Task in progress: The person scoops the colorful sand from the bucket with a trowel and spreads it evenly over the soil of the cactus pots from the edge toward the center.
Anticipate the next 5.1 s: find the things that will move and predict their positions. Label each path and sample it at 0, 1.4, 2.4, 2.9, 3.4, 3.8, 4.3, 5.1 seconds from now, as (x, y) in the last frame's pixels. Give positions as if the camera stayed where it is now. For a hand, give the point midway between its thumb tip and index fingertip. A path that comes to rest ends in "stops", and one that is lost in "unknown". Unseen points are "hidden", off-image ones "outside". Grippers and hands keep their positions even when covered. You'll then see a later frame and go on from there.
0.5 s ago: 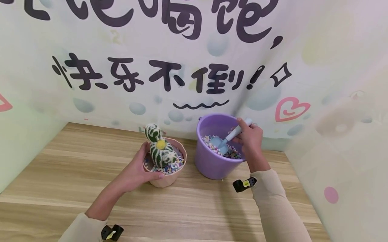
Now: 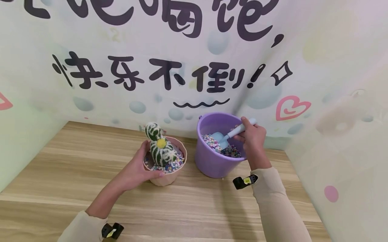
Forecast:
light blue trowel: (226, 137) (231, 131) (226, 128) (214, 129) (212, 131) (210, 131) stops
right hand: (242, 120) (250, 116) (244, 115) (234, 114) (230, 115) (229, 115) (228, 113) (226, 111)

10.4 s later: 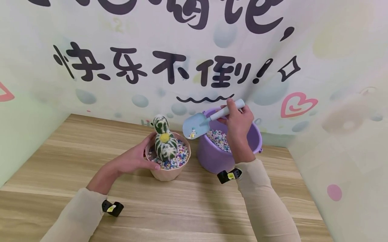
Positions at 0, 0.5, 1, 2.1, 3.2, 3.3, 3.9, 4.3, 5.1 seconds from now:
light blue trowel: (210, 119) (207, 119) (205, 119) (218, 114) (238, 115) (239, 115) (239, 118) (236, 119) (230, 121)
right hand: (228, 99) (225, 99) (221, 100) (239, 95) (258, 96) (257, 96) (250, 98) (243, 101) (233, 106)

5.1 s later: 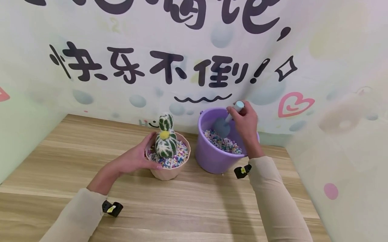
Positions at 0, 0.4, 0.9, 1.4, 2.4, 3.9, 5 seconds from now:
light blue trowel: (227, 120) (226, 121) (227, 121) (225, 123) (229, 130) (232, 133) (231, 135)
right hand: (231, 106) (230, 107) (232, 107) (229, 110) (237, 111) (242, 113) (241, 114)

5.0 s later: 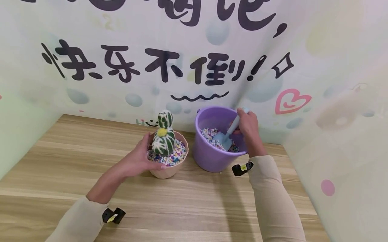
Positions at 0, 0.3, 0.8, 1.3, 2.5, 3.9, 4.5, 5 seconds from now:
light blue trowel: (229, 134) (227, 134) (226, 133) (225, 131) (227, 126) (221, 123) (216, 124) (213, 124)

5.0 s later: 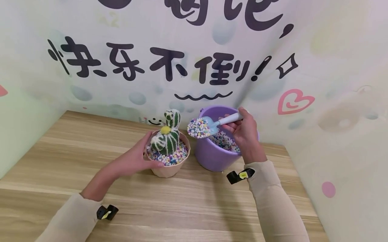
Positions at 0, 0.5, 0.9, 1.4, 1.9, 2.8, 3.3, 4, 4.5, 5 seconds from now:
right hand: (237, 109) (237, 108) (238, 107) (238, 107) (239, 106) (239, 104) (238, 103) (238, 102) stops

